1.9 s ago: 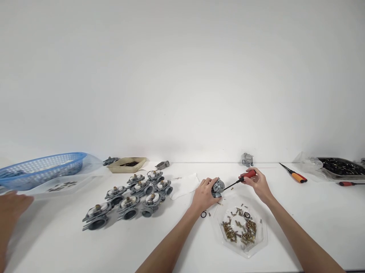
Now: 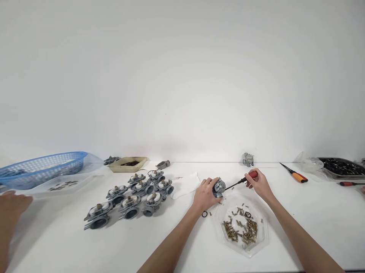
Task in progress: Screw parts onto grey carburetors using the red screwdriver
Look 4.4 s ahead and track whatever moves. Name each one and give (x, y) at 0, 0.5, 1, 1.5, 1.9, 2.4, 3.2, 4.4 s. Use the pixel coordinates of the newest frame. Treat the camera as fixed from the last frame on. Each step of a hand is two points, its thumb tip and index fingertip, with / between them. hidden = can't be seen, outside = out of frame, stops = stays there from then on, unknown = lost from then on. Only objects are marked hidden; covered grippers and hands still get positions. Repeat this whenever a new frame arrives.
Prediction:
grey carburetor: (218, 188) (212, 183) (213, 185) (209, 181) (207, 179) (207, 179) (220, 189) (220, 189)
left hand: (219, 197)/(219, 180) (220, 185)/(215, 179) (220, 187)/(217, 182) (212, 177)/(213, 180) (214, 181)/(207, 176) (214, 183)/(206, 173) (217, 192)/(220, 182) (217, 194)/(221, 181)

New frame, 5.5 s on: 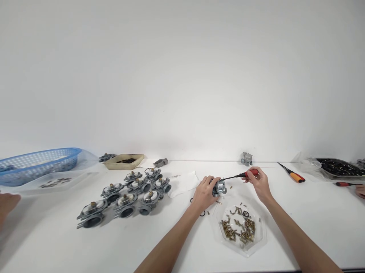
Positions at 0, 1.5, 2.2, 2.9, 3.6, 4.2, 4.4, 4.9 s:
right hand: (247, 170)/(249, 170) (245, 173)/(248, 175) (245, 172)/(247, 177) (244, 173)/(246, 178) (245, 175)/(245, 179) (244, 176)/(244, 177) stops

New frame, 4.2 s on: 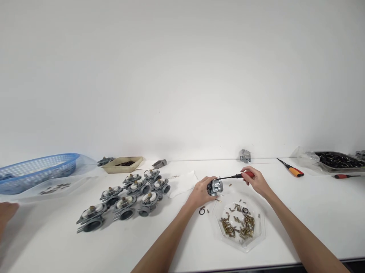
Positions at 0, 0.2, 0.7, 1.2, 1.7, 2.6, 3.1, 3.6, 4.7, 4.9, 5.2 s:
red-handled screwdriver: (238, 176) (238, 176) (238, 175) (237, 174) (237, 174) (245, 170) (238, 177) (237, 178) (237, 179) (237, 183) (237, 184)
right hand: (242, 173)/(242, 174) (242, 172)/(243, 172) (242, 172)/(244, 172) (241, 172)/(241, 167) (242, 172)/(241, 169) (250, 166)/(251, 167) (242, 170)/(244, 174) (241, 171)/(243, 174) (239, 173)/(241, 175) (237, 175)/(241, 179) (239, 175)/(242, 183)

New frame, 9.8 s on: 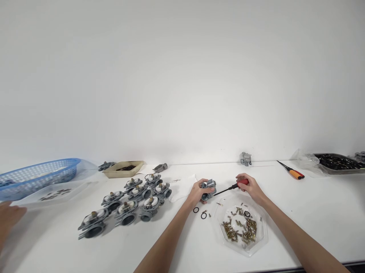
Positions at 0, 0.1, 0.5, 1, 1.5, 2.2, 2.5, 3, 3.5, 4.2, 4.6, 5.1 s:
red-handled screwdriver: (234, 186) (234, 186) (234, 187) (234, 186) (233, 184) (232, 184) (232, 185) (230, 189) (231, 186) (230, 186) (227, 186) (243, 196)
left hand: (216, 188)/(211, 183) (216, 187)/(212, 183) (215, 187)/(212, 183) (215, 187)/(211, 183) (213, 183)/(209, 181) (210, 180)/(206, 179) (209, 180)/(205, 179) (209, 179)/(206, 179) (207, 178)/(204, 180) stops
right hand: (237, 182)/(237, 179) (237, 181)/(236, 179) (237, 179)/(237, 180) (235, 181)/(237, 182) (235, 181)/(235, 183) (235, 182)/(233, 184) (234, 184)/(232, 185) (232, 190)/(228, 189) (234, 186)/(230, 186) (232, 187)/(227, 188) (230, 190)/(222, 191) (244, 193)/(243, 196)

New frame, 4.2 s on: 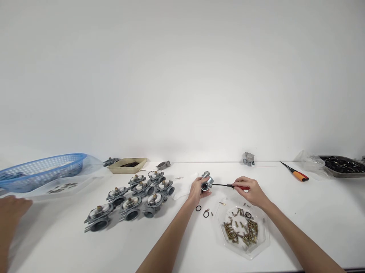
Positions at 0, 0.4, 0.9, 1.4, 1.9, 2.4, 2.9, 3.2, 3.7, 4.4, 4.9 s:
red-handled screwdriver: (233, 186) (230, 185) (246, 196) (244, 183) (237, 188) (253, 169) (222, 175) (223, 176) (224, 173) (232, 178) (228, 178)
grey carburetor: (206, 181) (206, 181) (206, 181) (207, 183) (211, 187) (205, 180) (206, 180) (207, 180) (207, 181) (207, 178) (213, 181)
clear octagonal tray of brass screws: (242, 228) (242, 228) (242, 228) (237, 217) stops
left hand: (209, 176)/(207, 178) (208, 175)/(206, 178) (209, 176)/(206, 179) (211, 178)/(208, 179) (219, 185)/(213, 181) (207, 173)/(204, 177) (209, 175)/(205, 174) (212, 174)/(206, 174) (212, 174)/(206, 174) (213, 177)/(207, 175) (220, 190)/(214, 173)
right hand: (235, 186)/(230, 188) (233, 190)/(225, 190) (247, 193)/(246, 196) (247, 182)/(245, 184) (240, 186)/(239, 188) (251, 161)/(250, 159) (214, 179)/(216, 183) (216, 180)/(217, 184) (218, 177)/(217, 180) (227, 182)/(226, 182) (218, 185)/(213, 172)

